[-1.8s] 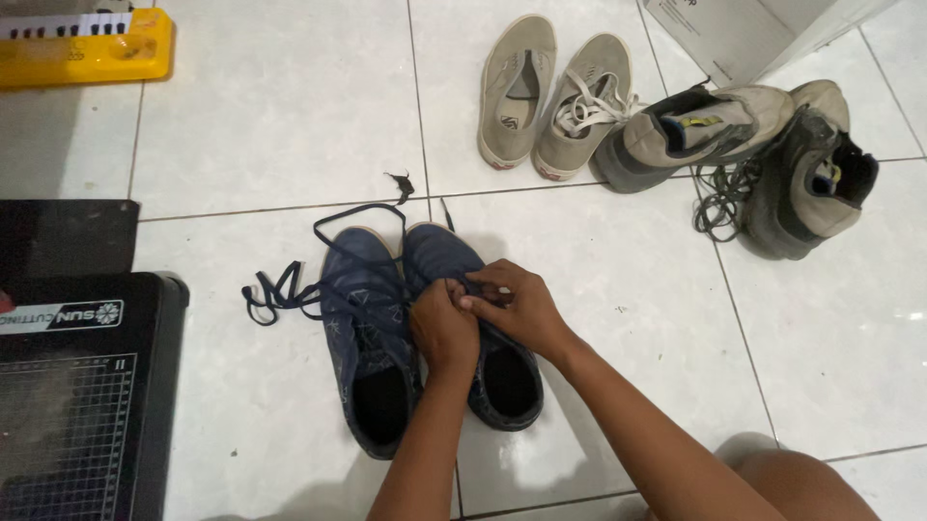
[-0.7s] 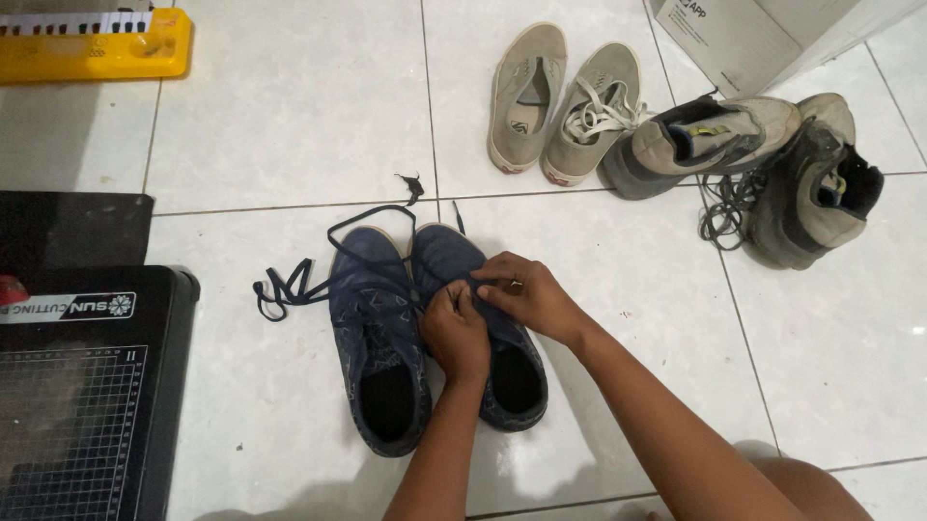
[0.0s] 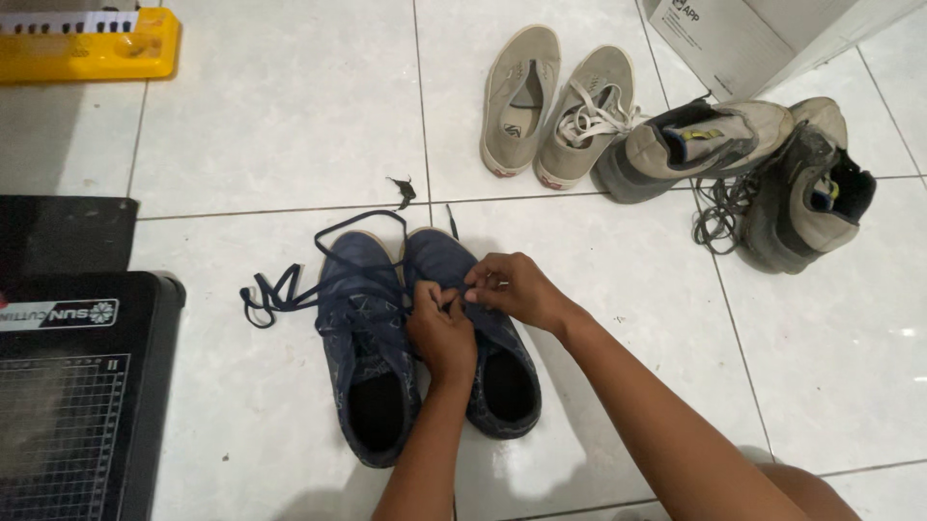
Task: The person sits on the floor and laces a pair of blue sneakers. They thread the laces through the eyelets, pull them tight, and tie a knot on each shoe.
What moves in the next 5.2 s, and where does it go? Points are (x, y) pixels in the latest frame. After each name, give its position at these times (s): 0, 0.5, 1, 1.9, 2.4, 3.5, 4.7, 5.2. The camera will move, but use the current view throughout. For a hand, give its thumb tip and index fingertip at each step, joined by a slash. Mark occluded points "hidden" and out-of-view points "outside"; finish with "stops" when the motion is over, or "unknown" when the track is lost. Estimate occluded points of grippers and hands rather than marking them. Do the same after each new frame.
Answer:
left hand: (458, 298)/(443, 297) (460, 298)/(446, 308) (461, 299)/(442, 307) (459, 296)/(438, 294) (461, 294)/(438, 288) (453, 298)/(447, 292) (463, 298)/(426, 294) (450, 285)/(426, 280)
right hand: (468, 298)/(469, 287) (472, 310)/(475, 284) (470, 299)/(470, 284) (471, 277)/(465, 275) (471, 283)/(464, 279) (463, 299)/(467, 292) (483, 292)/(472, 281) (459, 294)/(456, 285)

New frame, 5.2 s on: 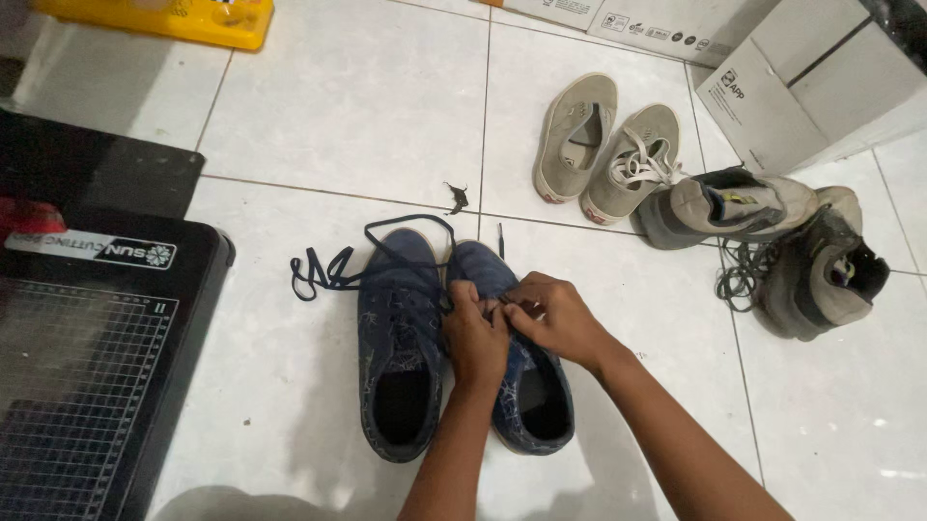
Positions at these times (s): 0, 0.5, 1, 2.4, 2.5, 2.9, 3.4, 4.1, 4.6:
blue patterned sneaker: (510, 347) (509, 340) (530, 340) (566, 327) (567, 326) (567, 327) (567, 329) (571, 326) (568, 342)
navy shoelace: (492, 304) (508, 286) (464, 260) (526, 304) (526, 304) (528, 306) (529, 309) (529, 302) (532, 297)
left hand: (499, 302)/(477, 293) (507, 292)/(513, 274) (529, 285)/(530, 285) (528, 313)/(526, 291) (528, 311)/(525, 289) (528, 311)/(527, 290) (527, 314)/(528, 294) (525, 294)/(522, 289) (525, 289)/(525, 289)
right hand: (512, 311)/(508, 303) (519, 317)/(517, 305) (546, 314)/(545, 313) (535, 305)/(537, 308) (533, 307)/(535, 309) (535, 307)/(535, 305) (534, 311)/(564, 331) (537, 305)/(555, 315) (547, 316)/(542, 297)

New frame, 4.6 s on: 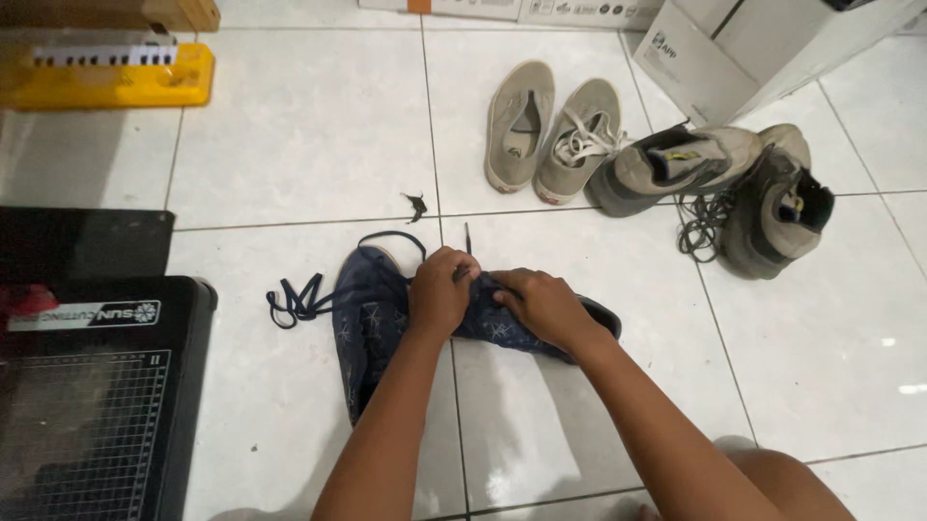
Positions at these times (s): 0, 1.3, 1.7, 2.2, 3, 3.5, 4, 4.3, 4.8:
blue patterned sneaker: (519, 314) (515, 371) (512, 365) (509, 364) (502, 324) stops
navy shoelace: (481, 278) (486, 297) (492, 295) (518, 287) (492, 262) (515, 246) (519, 248) (525, 253) (484, 261)
left hand: (473, 272)/(473, 272) (523, 353)/(459, 336) (523, 356)/(452, 303) (515, 353)/(464, 290) (488, 290)/(471, 249) (480, 288)/(462, 260) (443, 227)/(445, 229) (431, 192)/(448, 181) outside
right hand: (493, 293)/(489, 277) (514, 293)/(516, 275) (512, 290)/(514, 287) (682, 118)/(670, 131) (499, 264)/(499, 254) (637, 190)/(632, 189) (587, 201)/(581, 192) (534, 200)/(520, 188) (598, 118)/(576, 101)

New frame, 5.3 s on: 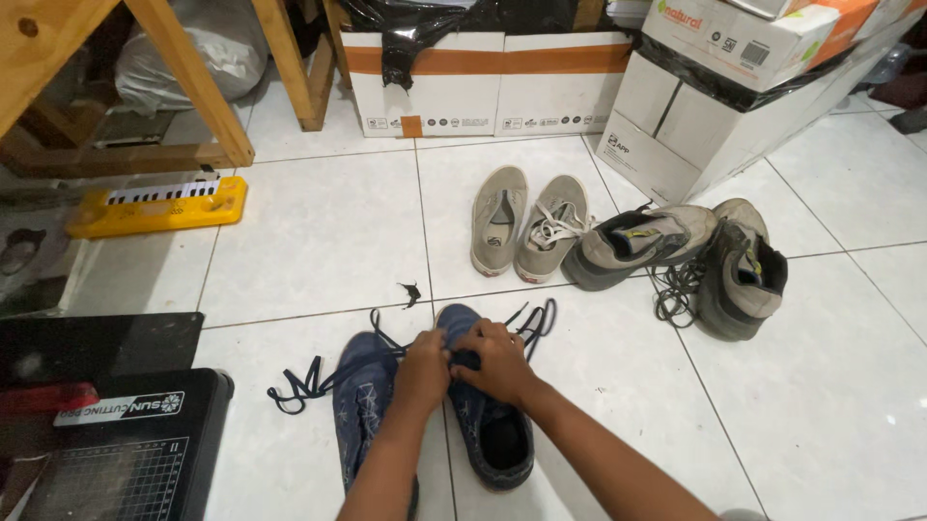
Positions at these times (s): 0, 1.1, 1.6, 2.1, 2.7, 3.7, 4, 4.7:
navy shoelace: (461, 350) (488, 353) (491, 351) (492, 350) (507, 340) (514, 354) (537, 357) (540, 370)
left hand: (447, 348)/(444, 332) (480, 357)/(477, 353) (487, 353)/(482, 357) (491, 355)/(487, 358) (474, 374)/(431, 338) (485, 358)/(472, 343) (486, 355)/(475, 342) (495, 376)/(470, 353)
right hand: (460, 376)/(460, 350) (500, 349)/(498, 348) (505, 346)/(498, 349) (500, 345)/(495, 355) (653, 272)/(654, 268) (510, 353)/(505, 348) (542, 350)/(543, 359) (560, 345)/(550, 344)

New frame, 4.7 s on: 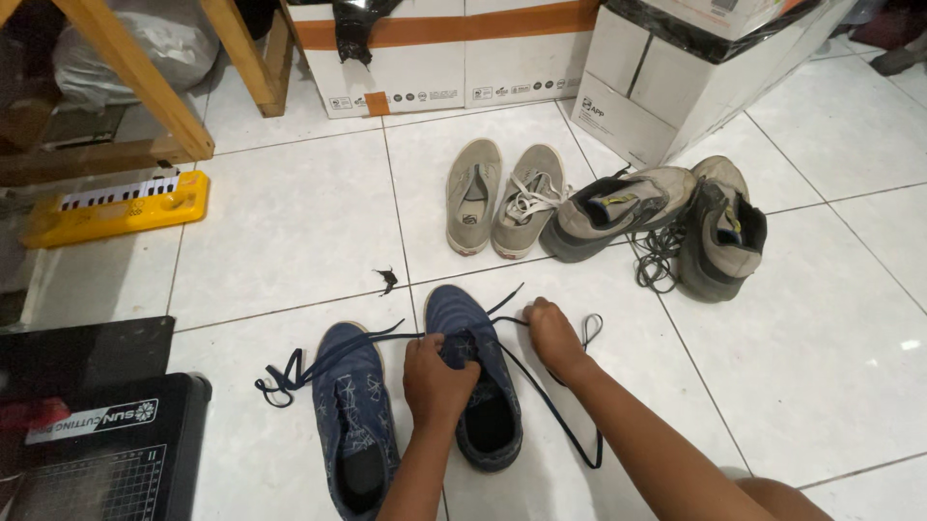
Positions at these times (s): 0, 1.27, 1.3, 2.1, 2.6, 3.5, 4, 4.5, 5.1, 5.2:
navy shoelace: (519, 350) (530, 357) (530, 356) (458, 342) (458, 343) (456, 338) (405, 321) (446, 343) (449, 337) (464, 336)
left hand: (469, 362)/(442, 340) (461, 356)/(447, 351) (461, 356)/(447, 352) (458, 359)/(441, 349) (455, 354)/(443, 344) (448, 340)/(444, 343) (196, 199)/(218, 206) (449, 351)/(444, 347) (382, 326)/(372, 307) (393, 332)/(371, 307)
right hand: (538, 324)/(528, 323) (534, 329)/(528, 322) (537, 330)/(532, 321) (464, 343)/(466, 337) (466, 346)/(469, 342) (460, 350)/(458, 327) (453, 374)/(452, 344) (456, 383)/(455, 345) (480, 335)/(486, 312) (486, 346)/(491, 336)

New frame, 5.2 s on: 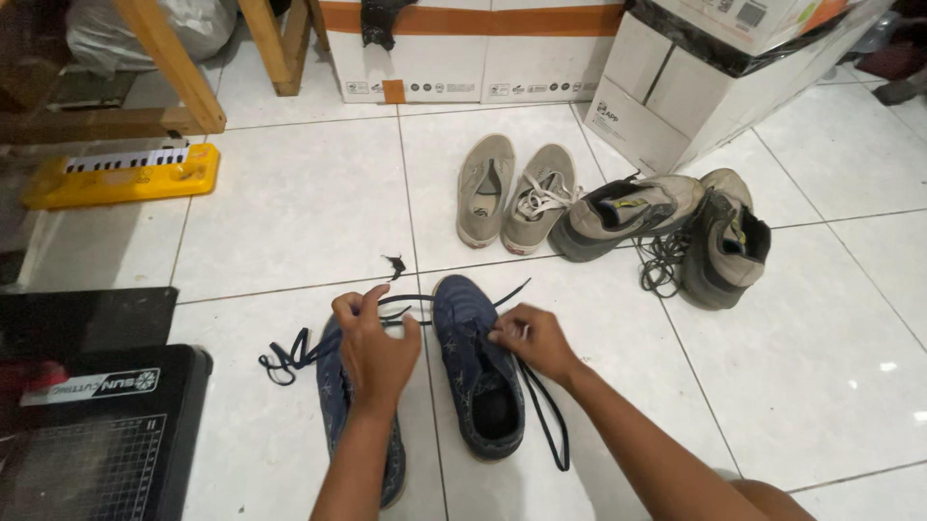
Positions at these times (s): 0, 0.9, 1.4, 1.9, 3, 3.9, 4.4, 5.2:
navy shoelace: (471, 327) (456, 343) (452, 344) (455, 344) (385, 302) (430, 349) (473, 338) (479, 338)
left hand: (405, 317)/(385, 291) (448, 348)/(443, 342) (445, 351)/(443, 343) (468, 349)/(454, 341) (157, 200)/(200, 210) (428, 299)/(435, 302) (470, 343)/(462, 331) (480, 344)/(478, 340)
right hand: (492, 337)/(497, 328) (471, 351)/(470, 344) (462, 350)/(465, 346) (466, 350)/(467, 343) (459, 372)/(459, 347) (468, 351)/(445, 327) (482, 352)/(485, 345) (490, 343)/(483, 336)

